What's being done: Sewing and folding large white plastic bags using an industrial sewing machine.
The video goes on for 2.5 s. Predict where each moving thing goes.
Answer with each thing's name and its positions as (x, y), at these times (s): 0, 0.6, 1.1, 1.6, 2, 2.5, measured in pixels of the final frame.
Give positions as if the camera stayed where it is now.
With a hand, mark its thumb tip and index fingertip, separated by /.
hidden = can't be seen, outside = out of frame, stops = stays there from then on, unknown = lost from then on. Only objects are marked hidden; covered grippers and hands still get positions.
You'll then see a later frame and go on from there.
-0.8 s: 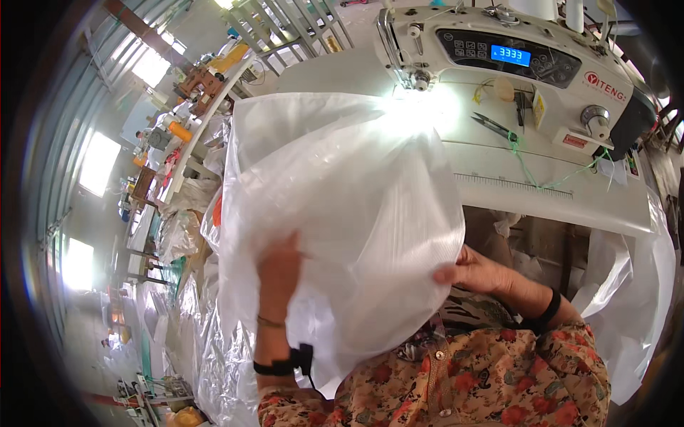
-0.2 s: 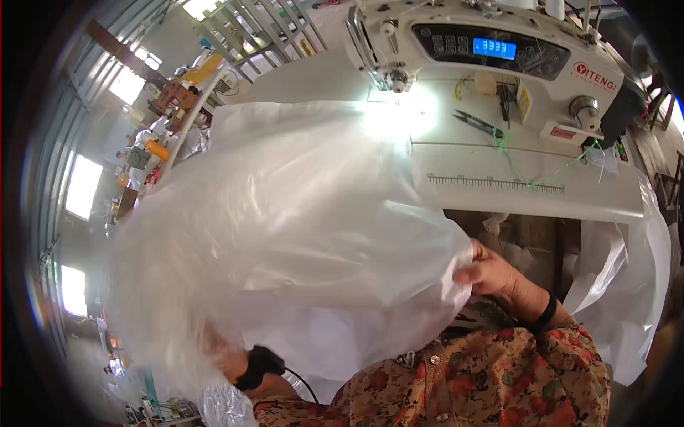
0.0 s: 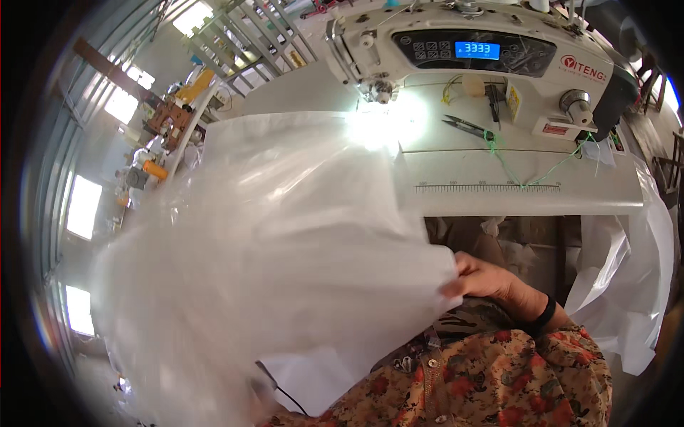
large white plastic bag: (283, 251) (320, 246) (315, 255) (313, 256) (324, 258) (316, 256)
left hand: (261, 326)/(261, 321) (336, 296)/(332, 289) (302, 240)/(296, 245) (421, 331)/(415, 326) (288, 286)/(269, 266) (283, 284)/(281, 281)
right hand: (442, 293)/(440, 298) (464, 277)/(473, 278) (399, 276)/(400, 263) (397, 234)/(398, 241) (432, 251)/(430, 263) (438, 243)/(433, 253)

